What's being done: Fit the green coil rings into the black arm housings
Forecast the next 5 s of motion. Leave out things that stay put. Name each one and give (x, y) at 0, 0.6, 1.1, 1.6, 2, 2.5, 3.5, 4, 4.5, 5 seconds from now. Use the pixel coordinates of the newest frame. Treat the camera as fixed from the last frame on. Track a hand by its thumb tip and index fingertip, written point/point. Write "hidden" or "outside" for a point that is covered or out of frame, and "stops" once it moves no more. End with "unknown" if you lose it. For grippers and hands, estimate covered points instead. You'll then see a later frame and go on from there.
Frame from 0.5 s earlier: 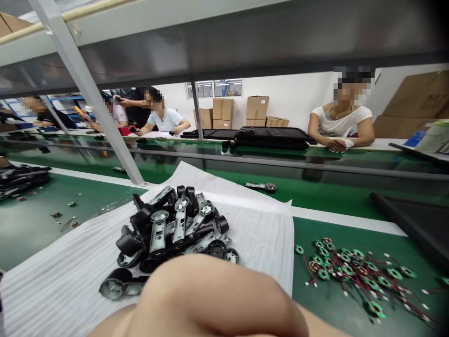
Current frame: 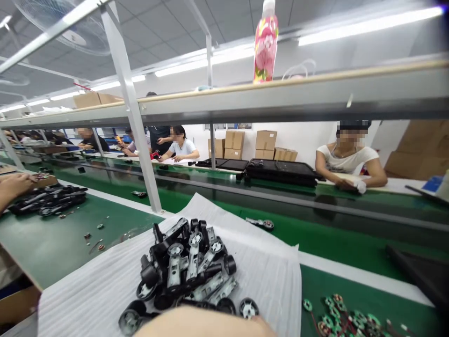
black arm housing: hidden (313, 197) (285, 202) (278, 204) (285, 211) (294, 222) (300, 215) (314, 214) (311, 218) (308, 218)
green coil ring with wires: hidden hidden hidden (314, 273) (342, 226) (328, 232) (347, 235) (342, 238) (337, 231) (333, 226)

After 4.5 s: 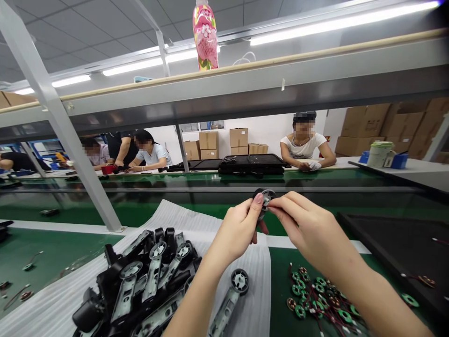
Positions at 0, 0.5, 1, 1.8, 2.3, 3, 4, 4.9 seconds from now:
black arm housing: (262, 204) (263, 204) (257, 201) (261, 207) (259, 208) (259, 208) (267, 210) (260, 213)
green coil ring with wires: (283, 212) (281, 207) (276, 207) (269, 207) (268, 206) (269, 205) (271, 207) (268, 209)
left hand: (261, 197)/(268, 217) (263, 213)/(262, 191) (254, 214)/(261, 197) (258, 220)/(268, 207) (268, 216)/(266, 207) (271, 216)/(267, 206) (273, 219)/(268, 213) (272, 221)/(265, 211)
right hand: (275, 209)/(268, 212) (274, 212)/(269, 203) (274, 206)/(274, 205) (271, 209)/(274, 209) (270, 208)/(274, 209) (269, 206)/(266, 194) (272, 204)/(271, 197) (269, 209)/(264, 203)

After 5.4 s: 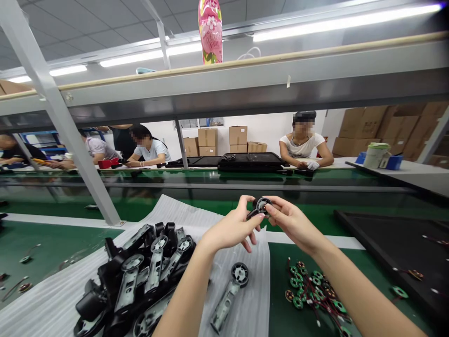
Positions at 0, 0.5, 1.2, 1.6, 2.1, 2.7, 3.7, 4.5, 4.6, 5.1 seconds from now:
black arm housing: (259, 208) (184, 201) (110, 194) stops
black arm housing: (230, 296) (230, 296) (253, 234) (246, 201) (252, 193) (251, 198) (255, 204) (272, 202) stops
green coil ring with wires: hidden hidden hidden (356, 287) (289, 219) (284, 216) hidden hidden hidden (312, 209)
left hand: (267, 216)/(259, 205) (235, 196)/(234, 190) (270, 230)/(263, 229) (254, 192)/(253, 194) (269, 201)/(256, 196) (266, 210)/(253, 200) (266, 190)/(266, 196) (269, 187)/(280, 200) (270, 187)/(279, 197) (277, 194)/(280, 199)
right hand: (267, 204)/(261, 201) (232, 208)/(233, 204) (273, 230)/(267, 203) (368, 287)/(362, 285) (287, 216)/(286, 230) (281, 217)/(275, 225) (278, 211)/(267, 206) (291, 203)/(290, 210) (294, 201)/(290, 204) (295, 205)/(291, 214)

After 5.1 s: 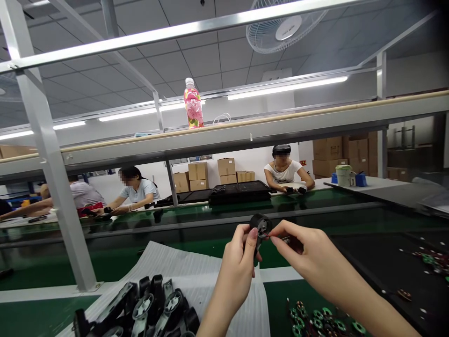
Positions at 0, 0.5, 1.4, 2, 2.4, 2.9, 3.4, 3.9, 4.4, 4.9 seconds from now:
black arm housing: (257, 234) (254, 236) (253, 236) (256, 237) (254, 236) (253, 236) (258, 243) (260, 243) (262, 245) (263, 238)
green coil ring with wires: (286, 241) (276, 242) (262, 232) (265, 233) (264, 234) (264, 232) (265, 238) (267, 235) stops
left hand: (255, 230)/(262, 233) (256, 241)/(260, 226) (255, 245)/(261, 229) (265, 246)/(268, 233) (261, 242)/(264, 233) (260, 240)/(263, 231) (262, 245)/(264, 236) (262, 244)/(260, 230) (261, 239)/(257, 228) (260, 246)/(259, 223)
right hand: (272, 239)/(270, 248) (265, 240)/(263, 247) (265, 233)/(268, 229) (270, 236)/(263, 222) (268, 236)/(262, 233) (266, 239)/(259, 230) (275, 239)/(260, 235) (266, 240)/(258, 227) (267, 231)/(254, 233) (268, 229)/(257, 223)

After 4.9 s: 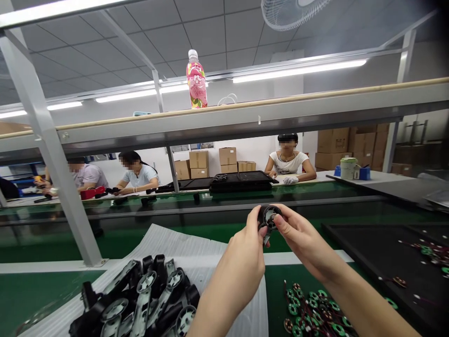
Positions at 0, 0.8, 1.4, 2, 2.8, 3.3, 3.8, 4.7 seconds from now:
black arm housing: (267, 224) (271, 224) (272, 223) (274, 226) (188, 238) (126, 247) stops
black arm housing: (166, 295) (166, 295) (166, 295) (166, 295) (166, 295) hidden hidden (239, 225)
left hand: (263, 231)/(263, 209) (263, 242)/(264, 208) (264, 236)/(263, 209) (278, 241)/(268, 210) (243, 225)/(236, 204) (254, 239)/(253, 214) (229, 226)/(230, 213) (249, 224)/(248, 232)
right hand: (273, 215)/(261, 209) (277, 213)/(264, 211) (277, 212)/(267, 215) (278, 219)/(268, 214) unknown

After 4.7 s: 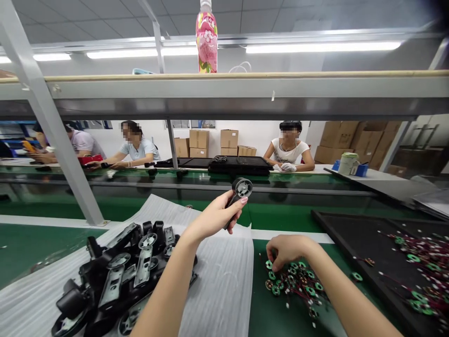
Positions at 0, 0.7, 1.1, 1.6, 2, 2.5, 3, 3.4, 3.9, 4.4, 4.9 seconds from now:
black arm housing: (237, 199) (236, 193) (232, 196) (243, 199) (232, 189) (234, 200) (252, 206) (253, 205) (252, 205) (253, 204) (258, 199)
left hand: (248, 199)/(245, 206) (247, 198)/(244, 202) (252, 201)/(245, 205) (262, 219)/(255, 218) (254, 199)/(243, 201) (250, 186)/(251, 194) (236, 183)/(264, 208) (238, 185)/(267, 204) (239, 186)/(265, 203) (246, 185)/(267, 208) (256, 193)/(260, 207)
right hand: (275, 273)/(273, 265) (272, 278)/(269, 272) (270, 208)/(264, 208) (271, 199)/(265, 197) (262, 205)/(262, 207) (259, 204)/(261, 209) (263, 208)/(264, 215) (265, 209)/(265, 216) (264, 208)/(264, 215) (269, 205)/(262, 197) (273, 202)/(267, 205)

